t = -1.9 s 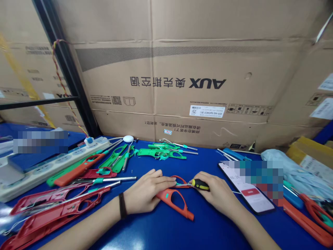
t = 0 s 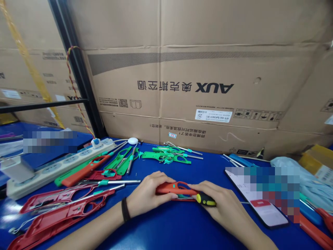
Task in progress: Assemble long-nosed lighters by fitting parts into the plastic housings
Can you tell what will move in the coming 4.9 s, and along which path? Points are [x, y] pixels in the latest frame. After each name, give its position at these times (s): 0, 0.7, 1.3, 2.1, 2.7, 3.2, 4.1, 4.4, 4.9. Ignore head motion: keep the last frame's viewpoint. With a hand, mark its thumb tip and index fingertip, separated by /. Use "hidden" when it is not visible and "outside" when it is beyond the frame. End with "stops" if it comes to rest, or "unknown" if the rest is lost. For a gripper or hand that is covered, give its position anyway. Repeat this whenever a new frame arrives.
black and yellow screwdriver: [206, 200] [204, 204] [204, 203] [201, 203] [225, 191] [233, 179] [230, 180] stops
red long-nosed lighter: [180, 195] [175, 195] [174, 195] [177, 191] [178, 174] [180, 180] [184, 189] [184, 189] [186, 190]
red lighter housing half: [177, 189] [174, 195] [173, 195] hidden hidden hidden hidden hidden hidden
left hand: [176, 196]/[177, 184] [172, 208]/[178, 190] [167, 206]/[174, 194] [172, 196]/[169, 190] [167, 180]/[164, 181] [172, 181]/[165, 190] [176, 192]/[170, 198] [176, 190]/[169, 199] [176, 199]/[175, 200]
right hand: [202, 198]/[188, 187] [201, 202]/[188, 198] [203, 203]/[188, 195] [200, 199]/[193, 195] [207, 181]/[209, 184] [216, 168]/[216, 172] [211, 174]/[208, 179] [208, 174]/[205, 181] [207, 173]/[211, 186]

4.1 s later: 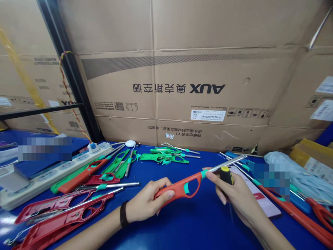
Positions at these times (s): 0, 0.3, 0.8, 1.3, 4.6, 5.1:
black and yellow screwdriver: [226, 176] [226, 178] [225, 176] [231, 178] hidden [196, 193]
red long-nosed lighter: [182, 188] [182, 188] [184, 189] [186, 180] [168, 192] [167, 193]
left hand: [174, 192]/[169, 198] [174, 190]/[168, 198] [175, 198]/[174, 199] [176, 191]/[175, 184] [171, 203]/[154, 205] [156, 217]/[155, 185]
right hand: [207, 171]/[205, 177] [205, 172]/[203, 179] [203, 171]/[208, 183] [209, 170]/[216, 183] unknown

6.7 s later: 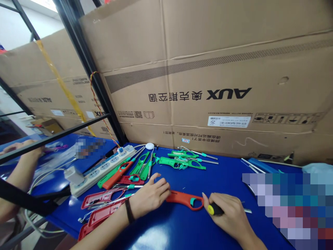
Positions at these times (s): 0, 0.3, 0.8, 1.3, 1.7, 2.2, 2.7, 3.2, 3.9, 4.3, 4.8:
black and yellow screwdriver: [215, 210] [222, 205] [191, 178] [190, 175] [190, 176] [186, 176] [180, 179] [188, 179] [185, 184] [185, 182] [181, 183]
red long-nosed lighter: [187, 200] [187, 200] [197, 213] [196, 214] [196, 213] stops
left hand: [169, 192]/[169, 194] [174, 208]/[175, 192] [189, 218]/[192, 200] [189, 216]/[191, 199] [189, 216]/[191, 200] [189, 216]/[191, 199] [189, 215]/[191, 199] [189, 216]/[191, 200] [187, 211]/[191, 200] [188, 214]/[190, 200] [189, 215]/[189, 200]
right hand: [205, 197]/[213, 210] [208, 193]/[218, 206] [196, 162]/[186, 178] [194, 161]/[186, 177] [194, 161]/[185, 179] [193, 163]/[180, 178] [180, 175]/[179, 175] [189, 171]/[184, 170] [180, 180]/[182, 178] [187, 177]/[183, 176] [189, 176]/[178, 177]

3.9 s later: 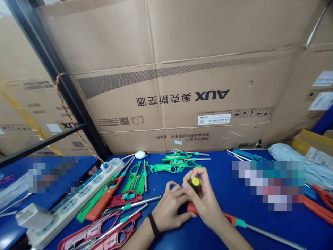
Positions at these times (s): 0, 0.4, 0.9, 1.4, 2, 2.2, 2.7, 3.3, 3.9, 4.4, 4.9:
black and yellow screwdriver: [195, 185] [194, 183] [190, 186] [190, 187] [198, 186] [192, 186] [187, 186] [185, 187] [201, 188] [186, 188] [197, 190]
right hand: [189, 182]/[189, 180] [195, 177]/[190, 177] [197, 176]/[185, 180] [192, 182]/[186, 184] [196, 182]/[193, 182] [194, 180]/[186, 182] [188, 182]/[183, 182] [187, 184]/[180, 183] [178, 194]/[192, 190] [183, 178]/[183, 194] [189, 190]/[195, 194]

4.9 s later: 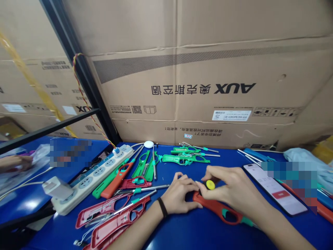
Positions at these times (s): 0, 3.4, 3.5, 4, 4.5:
black and yellow screwdriver: [211, 184] [255, 186] [253, 187] [243, 176] [256, 184]
red long-nosed lighter: [217, 208] [108, 181] stops
right hand: [203, 183]/[208, 188] [251, 171]/[260, 192] [250, 170]/[259, 191] [241, 168]/[239, 175] [245, 173]/[238, 171]

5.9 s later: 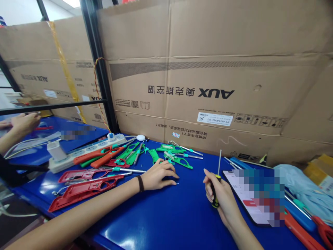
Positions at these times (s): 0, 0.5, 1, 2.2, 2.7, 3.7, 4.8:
black and yellow screwdriver: [216, 190] [216, 190] [215, 188] [198, 190] [201, 191] [204, 192] [205, 188]
green lighter housing half: [154, 155] [154, 155] [154, 155] [161, 175] [178, 211] [171, 210] [171, 210]
green lighter housing half: [178, 160] [178, 160] [178, 160] [183, 172] [185, 180] [186, 189] [192, 202]
metal nozzle tube with teal collar: [188, 156] [188, 156] [188, 156] [191, 161] [193, 165] [186, 158] [190, 161]
small teal trigger piece: hidden [171, 163] [171, 163] [177, 177] [186, 190] [183, 196] [183, 196]
left hand: [176, 185]/[180, 179] [177, 187]/[175, 189] [153, 160]/[151, 163] [167, 178]/[170, 166] [191, 226]/[189, 200] [178, 161]/[175, 163] [182, 184]/[181, 179]
right hand: [205, 168]/[205, 183] [204, 168]/[204, 184] [201, 170]/[202, 185] [193, 188]/[187, 179] [195, 189]/[192, 189] [199, 203]/[196, 201] [193, 191]/[193, 187]

